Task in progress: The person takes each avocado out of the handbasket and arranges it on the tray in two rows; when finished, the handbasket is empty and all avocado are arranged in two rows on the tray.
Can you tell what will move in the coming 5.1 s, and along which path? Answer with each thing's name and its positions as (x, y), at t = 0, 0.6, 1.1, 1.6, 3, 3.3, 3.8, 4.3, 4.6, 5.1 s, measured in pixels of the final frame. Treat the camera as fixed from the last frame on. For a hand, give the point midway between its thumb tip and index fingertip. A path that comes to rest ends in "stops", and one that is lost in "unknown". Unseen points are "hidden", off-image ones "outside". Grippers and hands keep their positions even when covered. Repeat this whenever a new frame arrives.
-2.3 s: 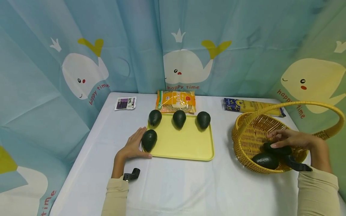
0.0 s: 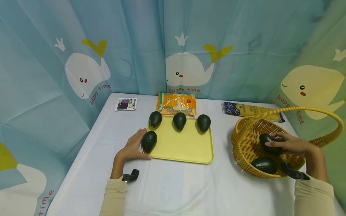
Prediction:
dark green avocado: (271, 144) (270, 141) (270, 142) hidden (269, 146) (266, 147) (260, 150) (251, 152) (245, 153) (230, 155)

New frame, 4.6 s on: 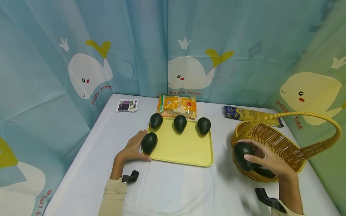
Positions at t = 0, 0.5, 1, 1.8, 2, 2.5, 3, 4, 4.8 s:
dark green avocado: (245, 156) (230, 158) (212, 152) (190, 148) (186, 147) (181, 148) (180, 149) stops
right hand: (249, 149) (235, 152) (217, 148) (195, 144) (191, 143) (185, 144) (184, 143) stops

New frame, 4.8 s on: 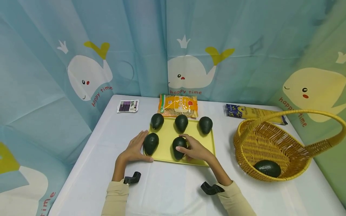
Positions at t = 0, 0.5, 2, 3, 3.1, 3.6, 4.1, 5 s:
right hand: (185, 141) (185, 142) (186, 141) (205, 146) (211, 149) (248, 154) (268, 151) (272, 156)

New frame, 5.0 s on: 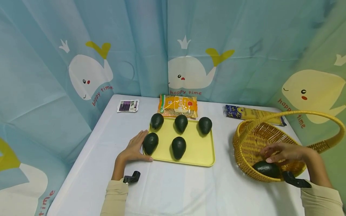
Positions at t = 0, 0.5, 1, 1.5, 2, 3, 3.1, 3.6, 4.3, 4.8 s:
dark green avocado: (267, 169) (267, 169) (265, 168) (264, 168) (264, 167) (262, 160) (262, 159) (263, 153) (264, 150) (263, 150)
right hand: (271, 157) (271, 159) (269, 163) (265, 164) (265, 163) (266, 155) (266, 154) (268, 149) (269, 145) (268, 146)

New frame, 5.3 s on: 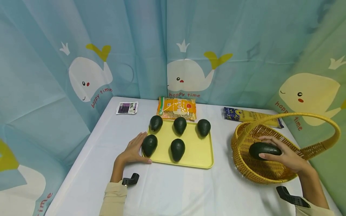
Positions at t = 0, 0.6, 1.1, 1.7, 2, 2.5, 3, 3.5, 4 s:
dark green avocado: (264, 151) (265, 149) (264, 151) (263, 150) (260, 153) (254, 156) (251, 158) (243, 159) (226, 161)
right hand: (267, 147) (267, 145) (266, 145) (266, 143) (265, 146) (260, 149) (256, 150) (247, 152) (230, 153)

